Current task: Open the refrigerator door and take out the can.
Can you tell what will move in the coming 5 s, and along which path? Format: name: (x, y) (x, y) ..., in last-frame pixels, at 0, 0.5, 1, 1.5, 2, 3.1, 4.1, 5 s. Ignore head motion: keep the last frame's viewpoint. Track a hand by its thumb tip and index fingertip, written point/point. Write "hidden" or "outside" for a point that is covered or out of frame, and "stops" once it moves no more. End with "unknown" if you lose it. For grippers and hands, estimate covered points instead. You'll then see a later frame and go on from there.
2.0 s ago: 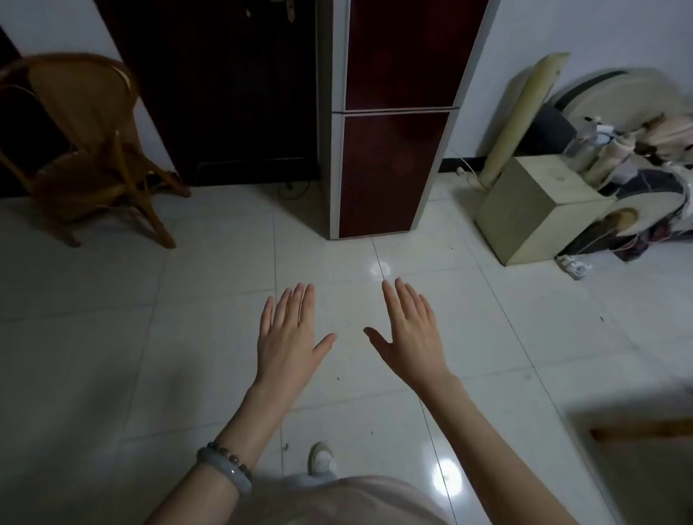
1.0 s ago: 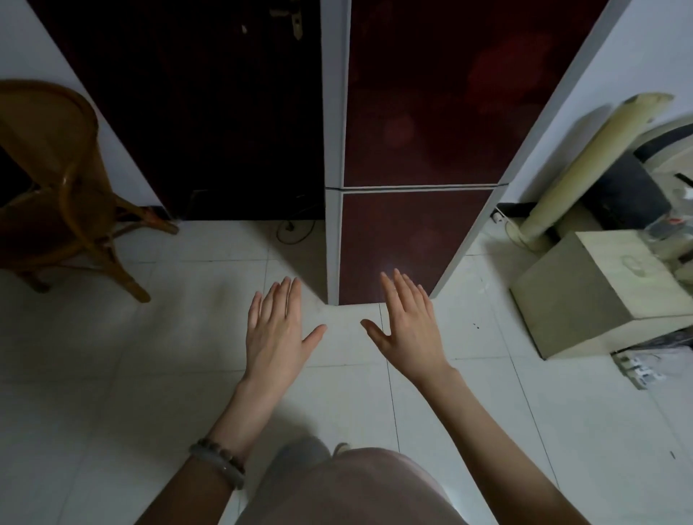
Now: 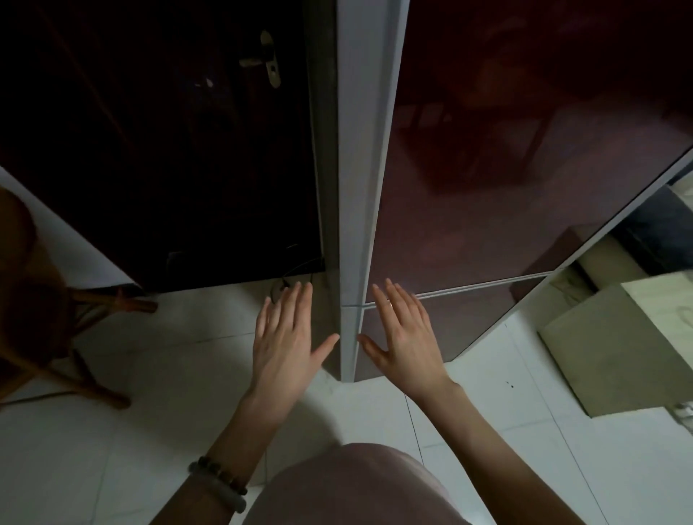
dark red upper refrigerator door: (509, 141) (509, 141) (509, 141) (591, 23) (590, 33) (677, 149) outside outside
left hand: (334, 334)/(301, 288) (332, 294)/(297, 248) (357, 139)/(307, 63) (371, 70)/(335, 21) (360, 54)/(333, 34) outside outside outside
right hand: (360, 335)/(377, 288) (360, 295)/(377, 249) (362, 163)/(387, 85) (376, 155)/(403, 69) (373, 170)/(404, 73) outside outside outside

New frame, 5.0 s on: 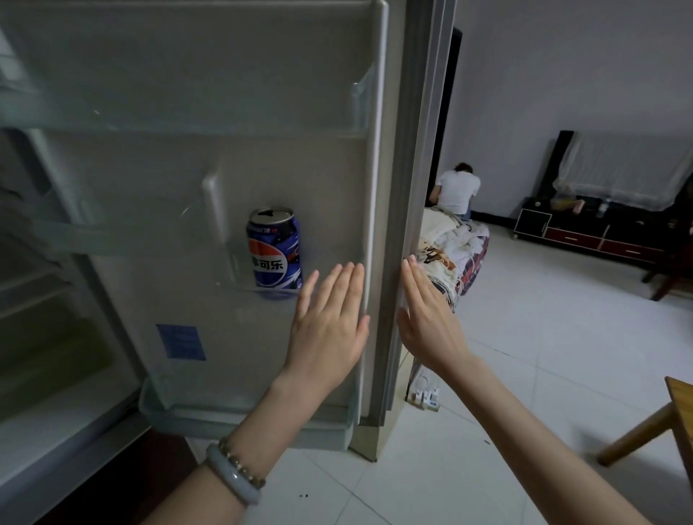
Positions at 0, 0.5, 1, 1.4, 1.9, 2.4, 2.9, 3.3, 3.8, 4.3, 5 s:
dark red upper refrigerator door: (244, 222) (237, 211) (240, 208) (243, 206) (256, 210) stops
blue Pepsi can: (275, 252) (275, 252) (275, 252) (275, 252) (275, 252) (291, 226) (292, 217) (284, 212) (262, 315) (252, 366) (282, 373)
left hand: (362, 313)/(351, 266) (375, 281)/(362, 237) (376, 254)/(365, 213) (372, 250)/(365, 211) (360, 242)/(349, 204) (321, 224)/(283, 203) (322, 214)/(287, 201) (321, 211)/(286, 187) (297, 323)/(257, 288) (287, 372)/(246, 335) (364, 343)/(330, 321)
right hand: (407, 304)/(406, 259) (400, 272)/(401, 232) (384, 266)/(384, 231) (379, 263)/(379, 228) (386, 239)/(373, 203) (333, 225)/(315, 199) (336, 216)/(311, 210) (329, 226)/(302, 197) (314, 330)/(284, 293) (305, 370)/(271, 341) (366, 337)/(334, 324)

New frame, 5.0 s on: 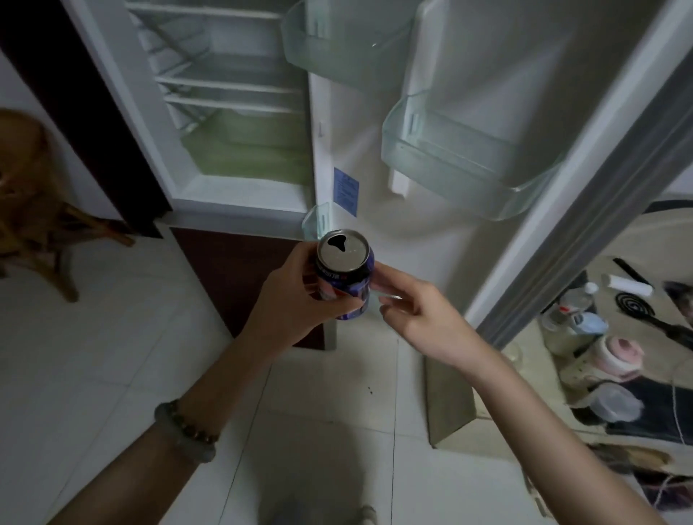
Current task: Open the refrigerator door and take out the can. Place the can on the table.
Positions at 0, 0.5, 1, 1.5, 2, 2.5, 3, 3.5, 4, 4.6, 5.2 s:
dark red upper refrigerator door: (466, 130) (466, 130) (466, 130) (466, 130) (466, 130) (469, 107) (476, 115) (361, 132) (275, 84) (123, 39) (101, 15)
blue Pepsi can: (344, 275) (338, 346) (384, 415) (468, 348) (563, 325) (594, 337) (544, 346) (404, 412) (127, 413) outside outside
left hand: (361, 306)/(343, 249) (372, 399)/(336, 325) (426, 484)/(381, 395) (531, 402)/(467, 327) (611, 356)/(554, 294) (640, 372)/(589, 307) (597, 379)/(520, 317) (450, 430)/(364, 396) (186, 425)/(65, 393) outside outside
right hand: (389, 311)/(358, 260) (397, 381)/(359, 324) (454, 457)/(418, 390) (532, 378)/(490, 312) (602, 332)/(579, 268) (608, 273)/(661, 197) (579, 310)/(646, 218) (453, 340)/(449, 290) (224, 343)/(163, 300) outside outside

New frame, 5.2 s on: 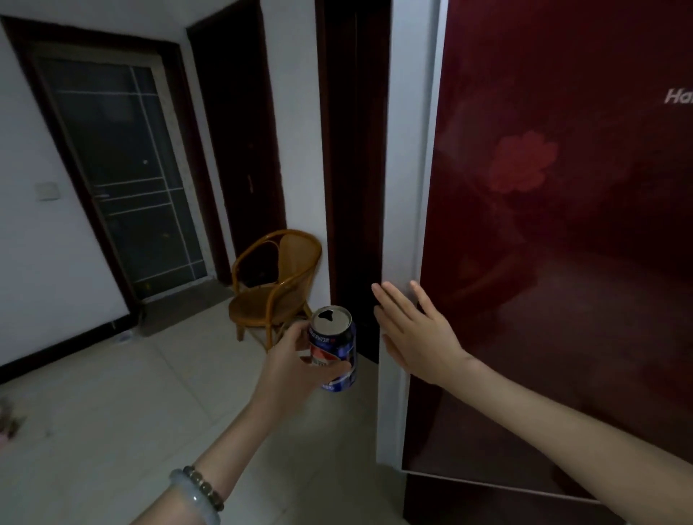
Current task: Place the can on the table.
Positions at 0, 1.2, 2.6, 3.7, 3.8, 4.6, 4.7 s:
dark red upper refrigerator door: (547, 238) (497, 211) (447, 235) hidden hidden hidden hidden
blue Pepsi can: (332, 347) (358, 265) (384, 322) outside outside hidden hidden
left hand: (349, 369)/(324, 325) (356, 275)/(364, 256) (367, 335)/(397, 315) outside unknown
right hand: (388, 333)/(382, 302) (421, 273)/(414, 243) (395, 370)/(392, 359) outside outside unknown

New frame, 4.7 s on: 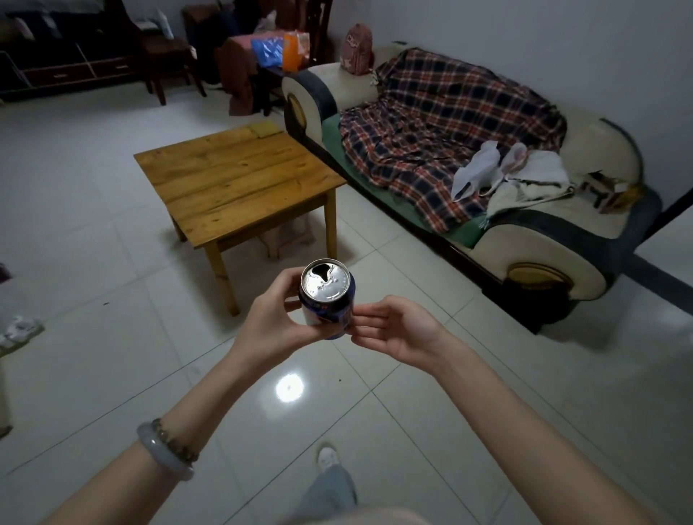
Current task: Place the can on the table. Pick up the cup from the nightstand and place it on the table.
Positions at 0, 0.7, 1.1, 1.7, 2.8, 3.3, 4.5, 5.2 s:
blue Pepsi can: (327, 297) (294, 154) (278, 101) (235, 79) (234, 154) (237, 160) (219, 87) hidden
left hand: (345, 329)/(325, 270) (310, 158)/(289, 132) (293, 104)/(273, 84) (249, 88)/(229, 72) (244, 162)/(230, 156) (247, 170)/(232, 163) (173, 138)/(138, 137) (51, 244)/outside
right hand: (370, 311)/(345, 316) (323, 168)/(309, 172) (301, 116)/(291, 120) (255, 91)/(248, 98) (250, 161)/(240, 158) (253, 165)/(243, 165) (175, 123)/(145, 119) (56, 226)/outside

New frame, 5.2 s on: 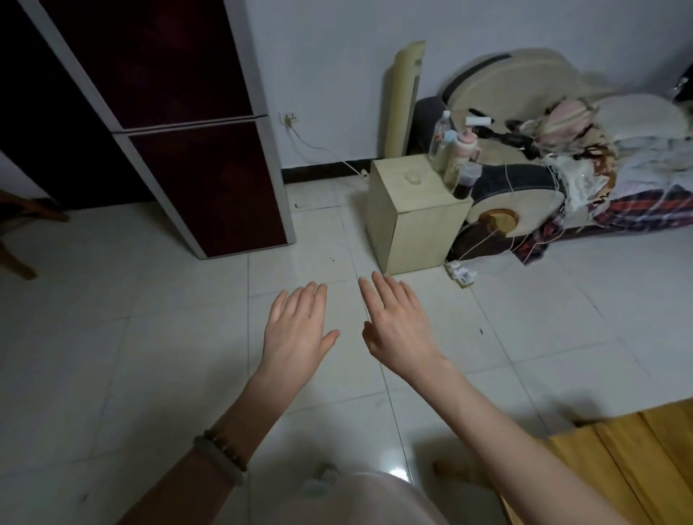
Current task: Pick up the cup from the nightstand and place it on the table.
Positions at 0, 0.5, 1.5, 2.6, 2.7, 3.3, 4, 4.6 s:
small clear plastic cup: (413, 178) (413, 178) (413, 178) (413, 178) (413, 178) (413, 178) (421, 153) (445, 98)
left hand: (340, 323)/(320, 279) (286, 211)/(268, 177) (324, 78)/(324, 51) (411, 103)/(423, 86) (410, 111)/(423, 96) (406, 168)/(421, 160) (415, 148)/(424, 142) (436, 94)/(453, 90)
right hand: (374, 325)/(367, 279) (324, 210)/(327, 180) (349, 79)/(360, 58) (434, 115)/(446, 104) (433, 127)/(445, 119) (416, 176)/(430, 177) (418, 148)/(427, 151) (433, 97)/(446, 86)

